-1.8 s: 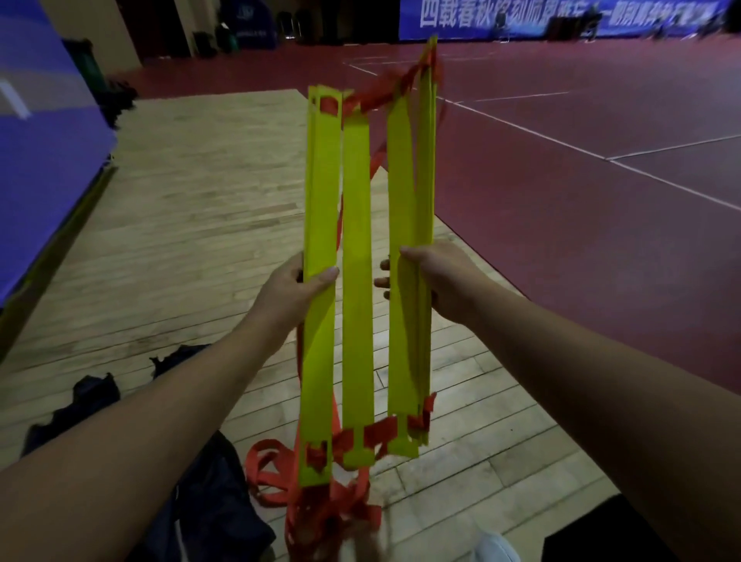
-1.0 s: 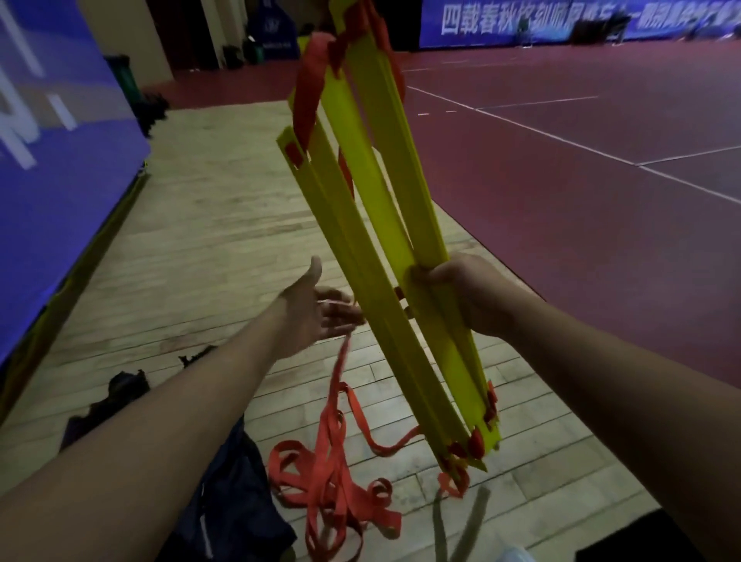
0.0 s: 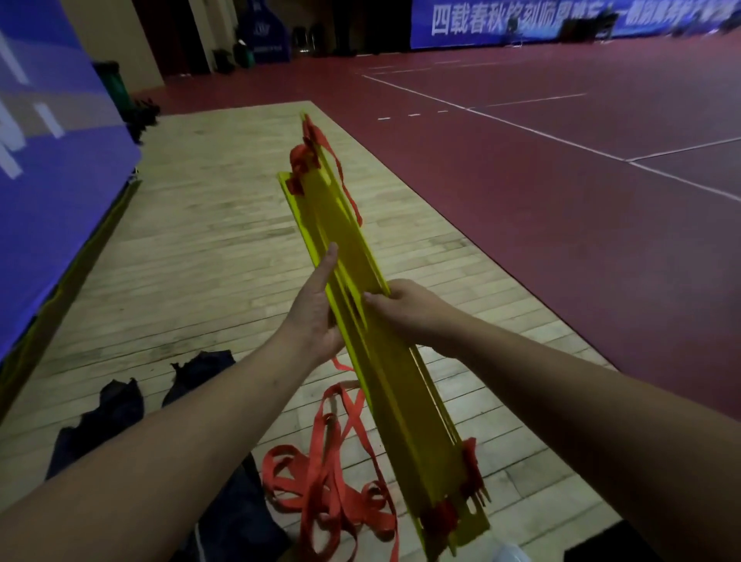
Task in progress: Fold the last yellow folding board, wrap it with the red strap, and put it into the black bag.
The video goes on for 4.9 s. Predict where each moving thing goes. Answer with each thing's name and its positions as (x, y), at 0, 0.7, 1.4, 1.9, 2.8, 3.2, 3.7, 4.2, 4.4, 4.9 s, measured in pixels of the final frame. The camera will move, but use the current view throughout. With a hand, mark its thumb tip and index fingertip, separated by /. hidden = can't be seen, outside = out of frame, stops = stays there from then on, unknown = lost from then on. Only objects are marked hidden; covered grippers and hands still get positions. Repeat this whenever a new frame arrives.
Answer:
yellow folding slats with red strap: (370, 330) (335, 309) (317, 305) (394, 310) (460, 259) (492, 267) (499, 259) (466, 328) (495, 351) (471, 371)
left hand: (341, 246)/(368, 264) (295, 236)/(300, 259) (277, 234)/(282, 259) (306, 240)/(265, 241) (357, 328)/(371, 331) (434, 346)/(420, 359) (411, 352)/(404, 324) (363, 352)/(371, 317) (373, 363)/(382, 317) (375, 305)/(339, 300)
right hand: (361, 291)/(364, 313) (364, 355)/(377, 347) (379, 366)/(382, 344) (407, 337)/(409, 334) (430, 269)/(435, 266) (473, 243)/(450, 251) (464, 244)/(467, 255) (397, 335)/(400, 298) (398, 370)/(409, 352) (402, 384)/(413, 368)

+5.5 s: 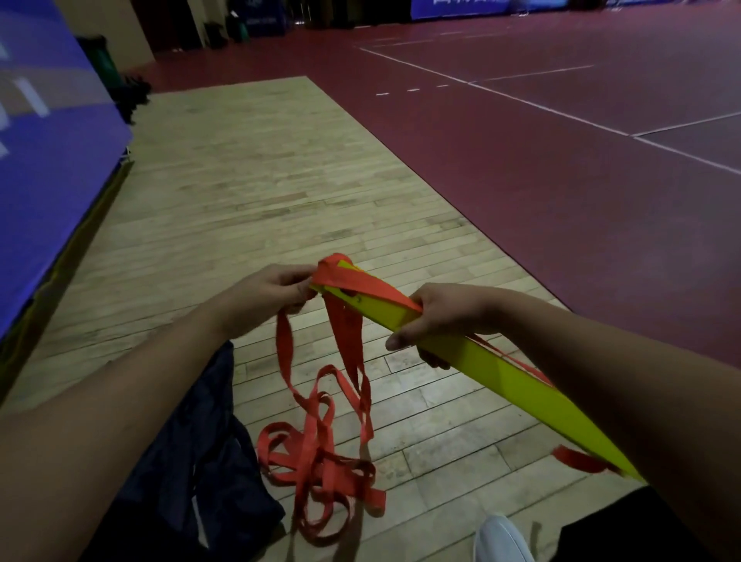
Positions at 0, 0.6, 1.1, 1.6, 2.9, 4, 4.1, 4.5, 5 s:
yellow folding slats with red strap: (457, 351) (428, 334) (418, 335) (426, 327) (409, 314) (417, 334) (416, 334) (403, 320) (410, 329)
left hand: (328, 283)/(342, 285) (308, 207)/(338, 252) (327, 197)/(331, 237) (328, 215)/(341, 243) (336, 218)/(330, 256) (318, 227)/(315, 258) (326, 225)/(328, 250) (316, 202)/(322, 222) (305, 232)/(316, 232)
right hand: (390, 344)/(403, 335) (362, 301)/(375, 314) (357, 262)/(357, 300) (362, 281)/(371, 293) (357, 284)/(366, 278) (356, 278)/(361, 290) (353, 282)/(364, 284) (347, 298)/(358, 287) (340, 292)/(351, 302)

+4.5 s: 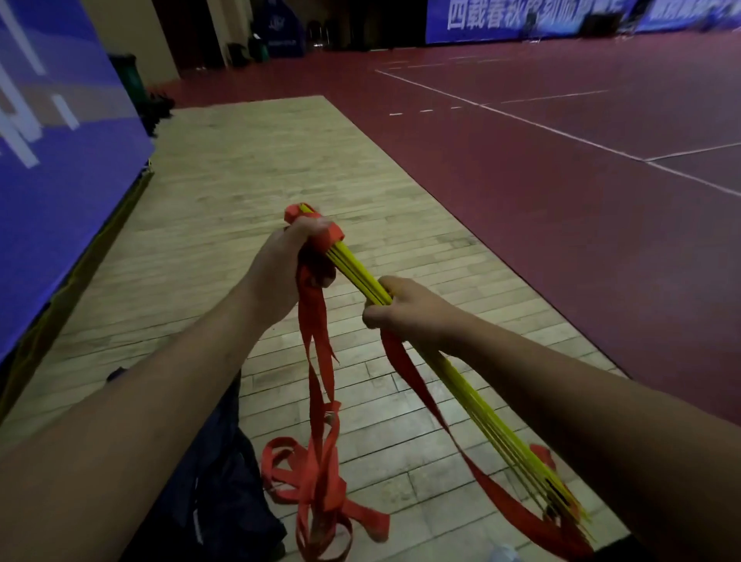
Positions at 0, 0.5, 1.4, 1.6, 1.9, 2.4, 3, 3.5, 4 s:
yellow folding slats with red strap: (417, 342) (424, 351) (370, 304) (379, 314) (392, 325) (410, 337) (417, 333) (396, 328) (385, 318)
left hand: (336, 224)/(340, 242) (325, 252)/(333, 251) (326, 229)/(337, 235) (336, 238)/(357, 223) (340, 222)/(354, 238) (348, 226)/(340, 257) (361, 238)/(358, 269) (340, 219)/(349, 262) (335, 227)/(334, 242)
right hand: (362, 317)/(373, 307) (356, 312)/(366, 322) (367, 254)/(373, 272) (358, 291)/(348, 298) (359, 296)/(361, 313) (345, 307)/(372, 308) (369, 314)/(385, 301) (355, 305)/(357, 310) (350, 287)/(370, 307)

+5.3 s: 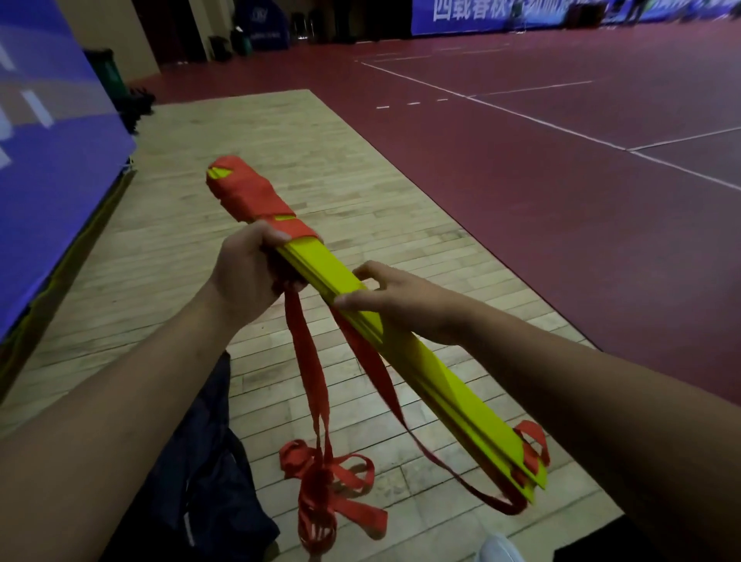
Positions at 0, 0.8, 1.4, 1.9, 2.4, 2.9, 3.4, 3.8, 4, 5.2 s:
yellow folding slats with red strap: (359, 311) (337, 304) (377, 329) (357, 304) (359, 303) (360, 316) (353, 314) (369, 324) (364, 320) (350, 315)
left hand: (294, 239)/(314, 243) (287, 217)/(295, 233) (317, 242)/(311, 286) (307, 229)/(321, 256) (290, 223)/(308, 244) (324, 252)/(323, 276) (303, 222)/(311, 250) (312, 234)/(307, 265) (310, 227)/(315, 262) (316, 253)/(318, 266)
right hand: (332, 300)/(341, 291) (331, 276)/(351, 302) (354, 321)/(362, 320) (357, 333)/(363, 334) (338, 311)/(348, 316) (337, 302)/(362, 312) (340, 301)/(330, 317) (355, 333)/(361, 312) (361, 338)/(364, 331) (348, 286)/(363, 306)

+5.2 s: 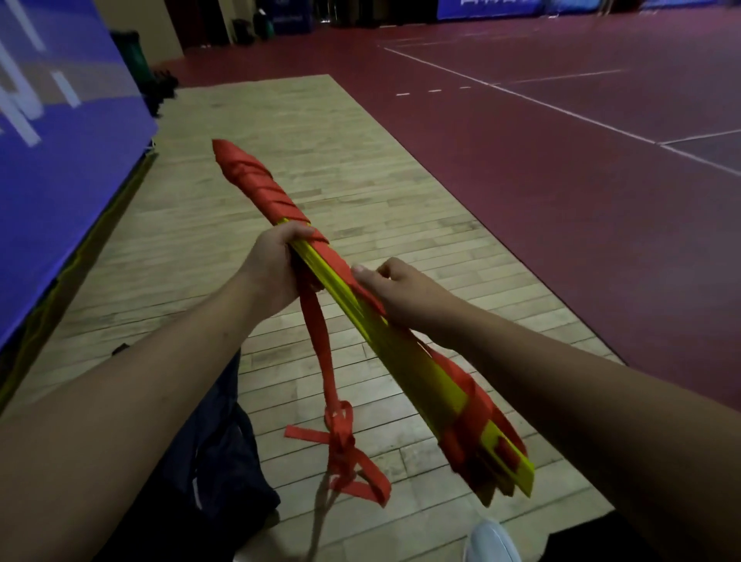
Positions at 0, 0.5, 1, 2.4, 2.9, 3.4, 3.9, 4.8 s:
yellow folding slats with red strap: (351, 295) (382, 298) (368, 295) (328, 269) (350, 281) (334, 276) (332, 269) (322, 261)
left hand: (321, 233)/(322, 246) (348, 233)/(346, 276) (339, 220)/(346, 253) (314, 211)/(337, 224) (324, 223)/(323, 260) (320, 244)/(317, 258) (308, 231)/(327, 234) (298, 216)/(306, 228)
right hand: (349, 267)/(364, 288) (362, 287)/(373, 292) (359, 320)/(359, 315) (347, 284)/(349, 307) (360, 293)/(362, 292) (358, 312)/(375, 286) (345, 307)/(337, 305) (335, 285)/(361, 301)

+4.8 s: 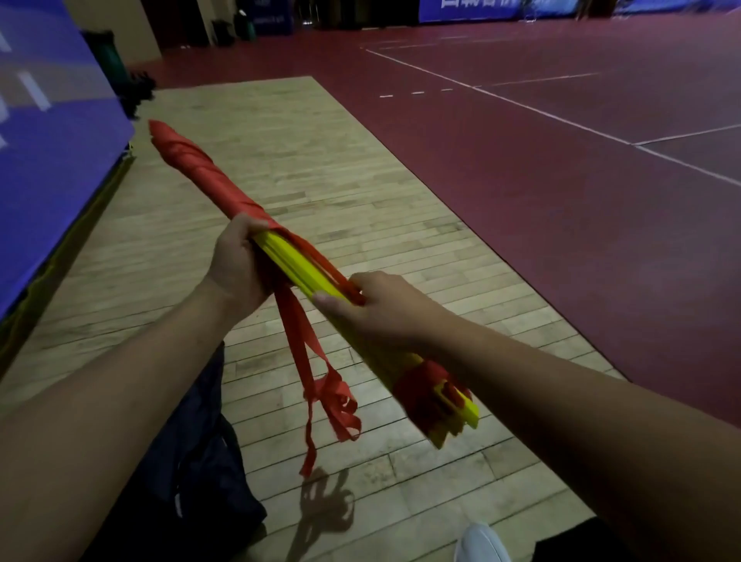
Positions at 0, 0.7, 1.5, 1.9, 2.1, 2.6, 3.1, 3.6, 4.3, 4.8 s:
yellow folding slats with red strap: (301, 269) (325, 279) (324, 273) (345, 276) (339, 277) (316, 268) (338, 283) (320, 278) (340, 258) (307, 253)
left hand: (275, 223)/(284, 235) (292, 228)/(307, 260) (312, 237)/(321, 238) (338, 236)/(333, 279) (337, 236)/(332, 267) (290, 230)/(322, 237) (337, 243)/(338, 278) (312, 229)/(318, 254) (338, 239)/(360, 275) (321, 250)/(337, 263)
right hand: (315, 294)/(342, 309) (341, 293)/(346, 304) (342, 310)/(337, 314) (348, 315)/(364, 298) (349, 318)/(359, 297) (337, 283)/(332, 321) (349, 304)/(361, 291) (321, 285)/(329, 315) (353, 304)/(368, 283) (327, 282)/(330, 305)

